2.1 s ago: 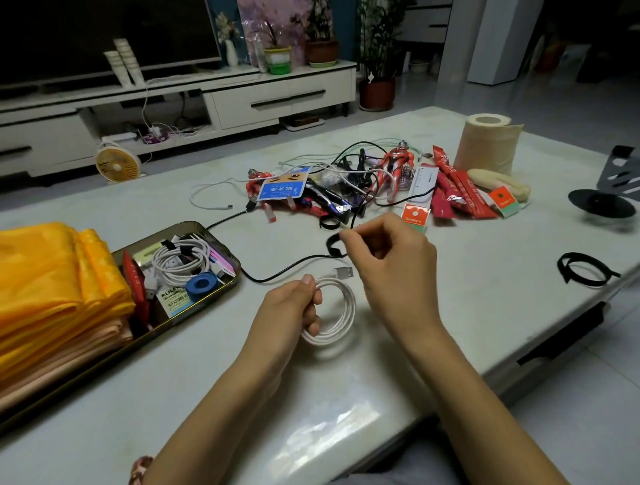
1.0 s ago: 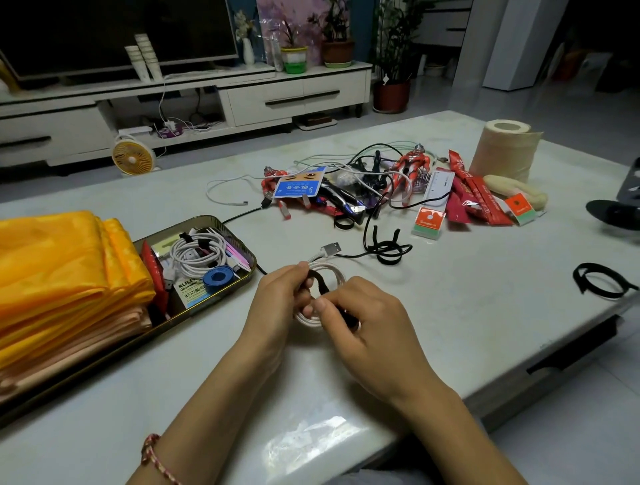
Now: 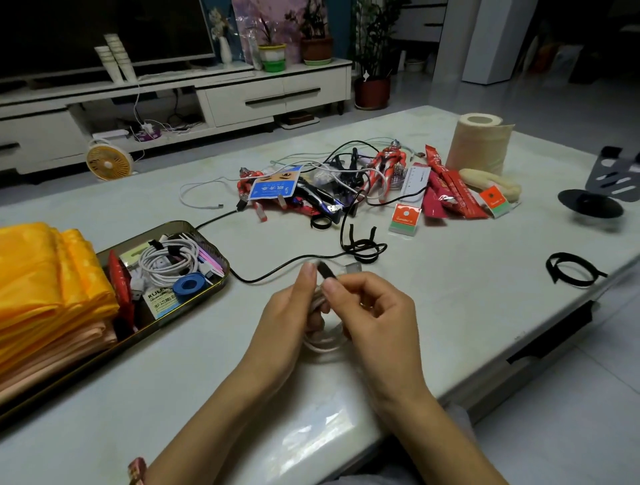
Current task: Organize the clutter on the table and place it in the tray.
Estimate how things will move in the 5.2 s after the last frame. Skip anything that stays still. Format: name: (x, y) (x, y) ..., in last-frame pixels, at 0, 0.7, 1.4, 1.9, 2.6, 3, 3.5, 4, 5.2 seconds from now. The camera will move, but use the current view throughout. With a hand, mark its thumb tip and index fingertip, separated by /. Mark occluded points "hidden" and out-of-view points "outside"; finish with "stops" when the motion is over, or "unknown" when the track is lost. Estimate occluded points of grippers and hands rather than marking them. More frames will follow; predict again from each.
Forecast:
coiled white USB cable: (325, 325) (309, 322) (296, 315) (295, 311) (312, 322) (299, 327) (294, 329) (298, 336) (146, 258)
black hook-and-loop cable tie: (325, 271) (305, 272) (293, 295) (286, 286) (307, 289) (288, 289) (290, 299) (298, 301) (156, 246)
left hand: (316, 261)/(333, 305) (299, 258)/(322, 308) (289, 272)/(294, 306) (294, 268)/(291, 304) (307, 282)/(295, 318) (290, 275)/(296, 302) (289, 280)/(299, 309) (295, 279)/(309, 313) (163, 252)/(138, 224)
right hand: (325, 282)/(322, 293) (316, 280)/(306, 301) (306, 283)/(314, 236) (285, 290)/(293, 285) (302, 262)/(302, 256) (288, 266)/(283, 264) (306, 313)/(296, 312) (307, 315)/(297, 309) (174, 228)/(180, 230)

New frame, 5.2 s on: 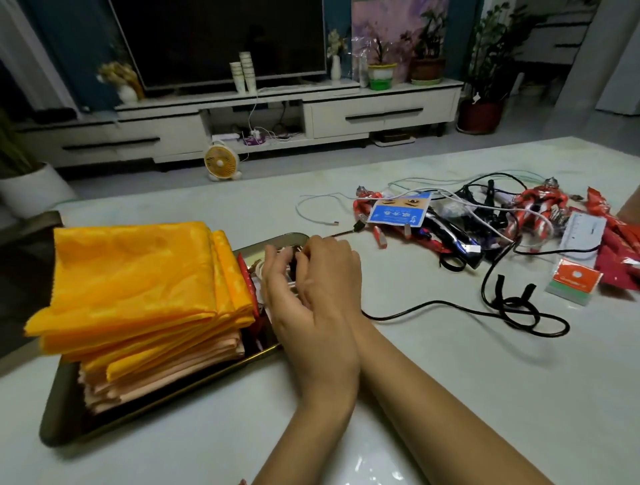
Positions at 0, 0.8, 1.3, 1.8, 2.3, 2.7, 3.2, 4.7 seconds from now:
coiled white USB cable: (280, 272) (294, 273) stops
black USB cable: (460, 308) (495, 313) (399, 291) (505, 415) (538, 440) (594, 472) (566, 421) (444, 342)
left hand: (308, 274)/(290, 240) (338, 294)/(351, 270) (365, 292)/(380, 299) (414, 295)/(433, 312) (394, 306)/(419, 306) (370, 267)/(357, 271) (355, 256)/(362, 268) (326, 254)/(345, 260)
right hand: (303, 243)/(305, 245) (349, 289)/(352, 295) (390, 288)/(379, 289) (413, 299)/(382, 300) (413, 259)/(392, 265) (391, 355)/(379, 366) (407, 336)/(426, 355) (384, 327)/(387, 339)

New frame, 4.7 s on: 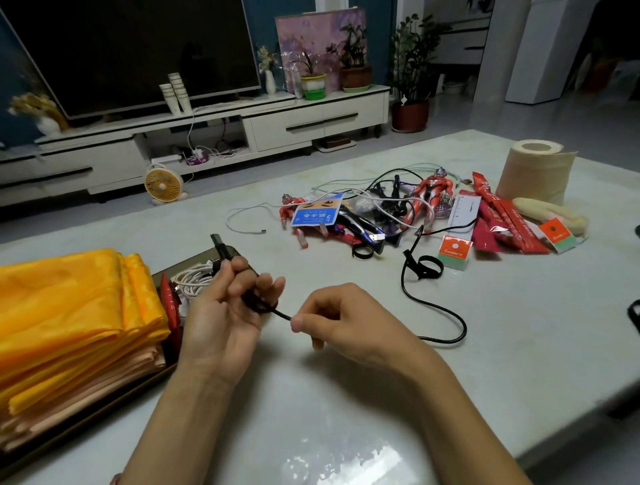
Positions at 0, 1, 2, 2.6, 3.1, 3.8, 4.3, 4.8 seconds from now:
black USB cable: (285, 316) (272, 296) (297, 339) (263, 290) (294, 324) (262, 292) (237, 282) (287, 317)
left hand: (233, 262)/(243, 264) (278, 281)/(292, 276) (277, 269)/(286, 284) (247, 265)/(272, 263) (298, 284)/(320, 294) (255, 261)/(257, 263) (226, 263)/(262, 257) (300, 286)/(308, 308)
right hand: (287, 317)/(290, 328) (270, 307)/(262, 297) (302, 283)/(291, 299) (270, 327)/(282, 351) (307, 264)/(318, 272) (279, 293)/(272, 283) (306, 287)/(303, 291) (301, 278)/(335, 287)

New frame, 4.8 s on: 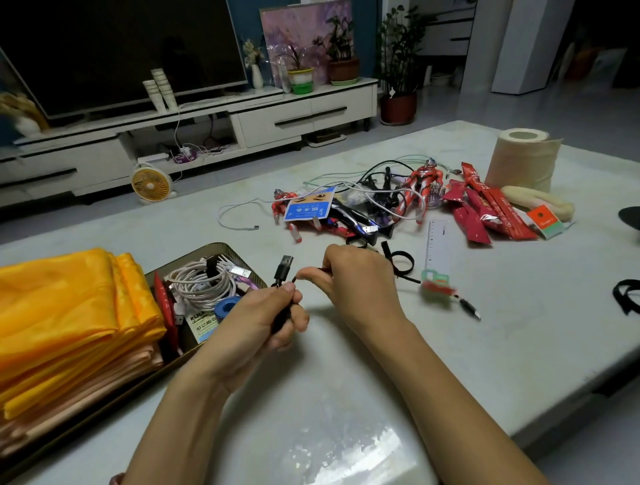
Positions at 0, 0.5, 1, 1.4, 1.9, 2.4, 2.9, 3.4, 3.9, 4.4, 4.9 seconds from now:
black USB cable: (282, 310) (249, 284) (244, 278) (286, 318) (316, 342) (273, 280) (318, 339) (387, 358) (449, 332) (316, 297) (312, 290)
black hook-and-loop cable tie: (386, 251) (386, 251) (386, 251) (386, 251) (386, 251) (386, 251) (386, 251) (386, 251) (386, 251) (379, 256) (356, 241)
black hook-and-loop cable tie: (401, 263) (401, 263) (401, 263) (401, 263) (401, 263) (401, 263) (401, 263) (401, 263) (401, 263) (392, 255) (384, 248)
left hand: (294, 278)/(303, 299) (240, 258)/(258, 261) (217, 248)/(223, 253) (276, 282)/(302, 293) (323, 307)/(324, 318) (278, 271)/(278, 284) (322, 275)/(329, 311) (372, 256)/(407, 327) (449, 290)/(464, 327) (296, 274)/(312, 295) (288, 269)/(304, 289)
right hand: (295, 271)/(329, 278) (265, 293)/(260, 277) (286, 285)/(286, 288) (325, 295)/(319, 298) (319, 287)/(305, 258) (265, 324)/(254, 318) (312, 265)/(316, 312) (369, 277)/(370, 308) (477, 260)/(461, 291) (381, 237)/(374, 237) (372, 213)/(375, 225)

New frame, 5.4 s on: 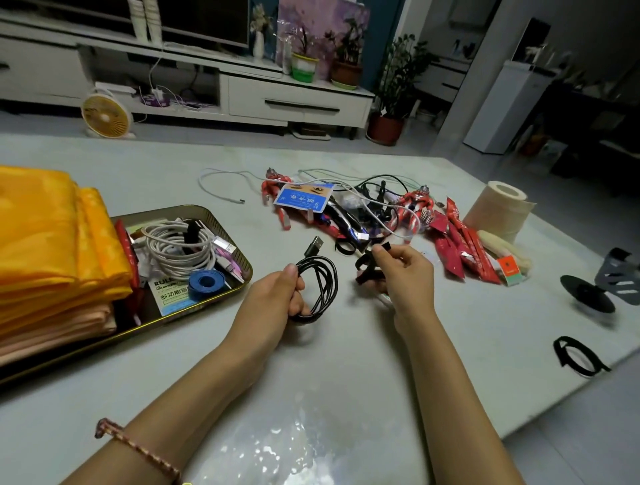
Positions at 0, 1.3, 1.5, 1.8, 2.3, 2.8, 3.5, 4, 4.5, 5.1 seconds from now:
black USB cable: (315, 288) (308, 293) (308, 292) (305, 291) (305, 286) (309, 288) (302, 270) (316, 296) (310, 303) (326, 323)
black hook-and-loop cable tie: (368, 265) (313, 297) (310, 301) (301, 306) (299, 300) (301, 302) (297, 312) (325, 290) (311, 279) (326, 297)
black hook-and-loop cable tie: (370, 276) (351, 321) (368, 304) (398, 288) (376, 287) (357, 284) (342, 293) stops
left hand: (289, 260)/(303, 287) (295, 264)/(292, 284) (294, 262)/(292, 282) (285, 263)/(291, 282) (284, 262)/(295, 282) (287, 264)/(296, 286) (289, 256)/(293, 269) (300, 268)/(306, 293) (298, 265)/(299, 313) (318, 275)/(318, 315)
right hand: (375, 245)/(375, 251) (352, 247)/(354, 251) (393, 237)/(396, 242) (400, 262)/(399, 267) (383, 264)/(371, 249) (375, 272)/(361, 254) (294, 278)/(281, 312) (322, 261)/(312, 264) (309, 281)/(311, 284) (315, 324)/(305, 280)

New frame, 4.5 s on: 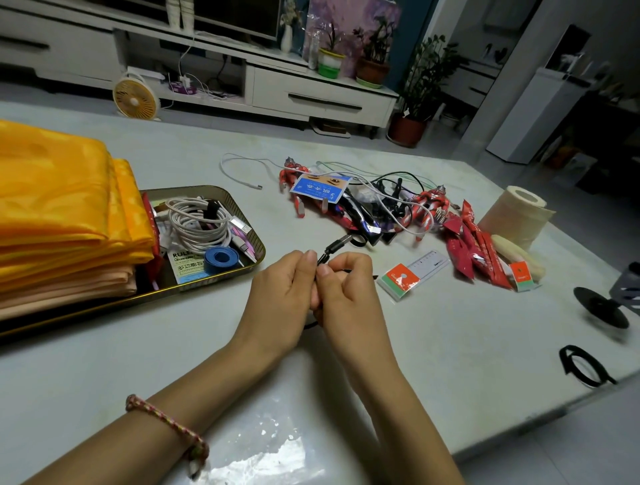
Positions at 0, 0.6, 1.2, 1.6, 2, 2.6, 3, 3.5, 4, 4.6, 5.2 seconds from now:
black USB cable: (318, 285) (332, 305) (347, 320) (343, 308) (321, 299) (304, 309) (278, 225) (167, 216) (186, 230) stops
black hook-and-loop cable tie: (321, 262) (335, 280) (339, 277) (342, 275) (318, 258) (293, 281) (252, 205) (225, 211) (198, 217) (198, 217) hidden
thin white cable: (370, 185) (370, 185) (370, 185) (370, 185) (370, 185) (370, 185) (370, 185) (370, 185) (367, 190) (383, 160) (326, 276)
left hand: (310, 247)/(307, 292) (328, 257)/(325, 296) (348, 276)/(348, 283) (341, 265)/(335, 272) (298, 246)/(300, 272) (283, 249)/(287, 273) (231, 204)/(236, 196) (213, 212)/(213, 189) (274, 234)/(289, 225) (285, 232)/(301, 230) (280, 170)/(305, 179)
right hand: (319, 264)/(321, 266) (321, 304)/(316, 262) (335, 325)/(321, 316) (329, 285)/(318, 279) (309, 252)/(315, 254) (295, 282)/(288, 274) (287, 207)/(278, 201) (188, 247)/(206, 226) (388, 224)/(381, 208) (416, 160)/(405, 167) (367, 308)/(355, 311)

